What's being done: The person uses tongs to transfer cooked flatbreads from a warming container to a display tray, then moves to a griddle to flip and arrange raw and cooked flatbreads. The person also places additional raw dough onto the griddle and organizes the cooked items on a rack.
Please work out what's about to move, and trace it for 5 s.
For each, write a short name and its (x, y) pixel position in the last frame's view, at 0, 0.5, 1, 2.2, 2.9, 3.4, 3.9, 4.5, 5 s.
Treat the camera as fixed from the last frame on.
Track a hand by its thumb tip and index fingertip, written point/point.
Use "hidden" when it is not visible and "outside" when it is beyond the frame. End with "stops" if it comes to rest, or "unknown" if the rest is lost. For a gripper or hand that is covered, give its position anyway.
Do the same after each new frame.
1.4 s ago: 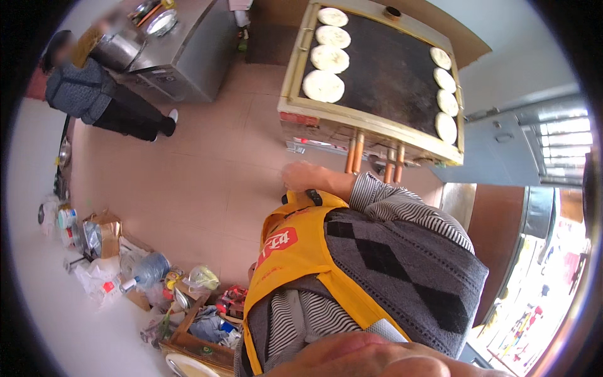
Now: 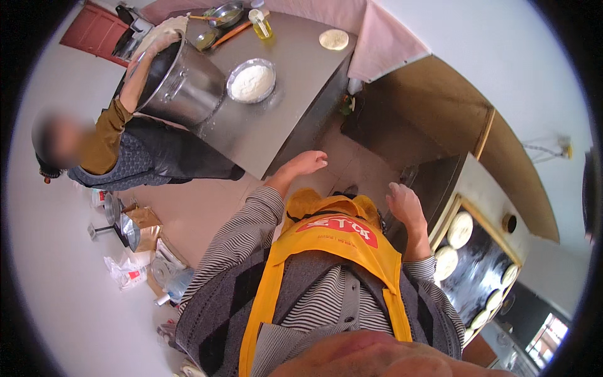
round raw dough flatbread: (334, 40) (334, 40) (327, 54) (455, 243) (496, 292) (496, 262) (493, 262) (503, 263) (503, 264)
left hand: (325, 162)/(325, 156) (314, 61)/(306, 57) (324, 50)/(317, 52) (454, 234)/(454, 239) (502, 286)/(501, 288) (500, 254)/(498, 254) (498, 257)/(499, 256) (503, 259)/(504, 260) (458, 248)/(456, 251)
right hand: (391, 198)/(394, 188) (414, 159)/(417, 151) (412, 131)/(415, 127) (440, 244)/(444, 240) (493, 290)/(493, 289) (494, 274)/(494, 273) (494, 270)/(495, 272) (500, 268)/(503, 268) (444, 300)/(447, 303)

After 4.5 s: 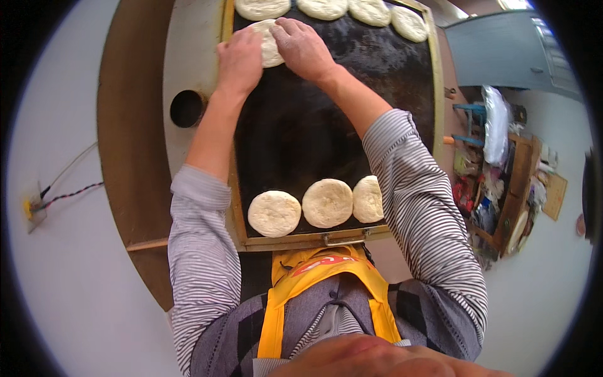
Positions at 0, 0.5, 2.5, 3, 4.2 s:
left hand: (258, 47)/(258, 39) (322, 226)/(325, 217) (495, 135)/(491, 120) (434, 51)/(418, 36) (372, 27)/(344, 19)
right hand: (281, 43)/(275, 32) (403, 189)/(406, 181) (516, 137)/(515, 131) (505, 78)/(501, 71) (479, 26)/(473, 22)

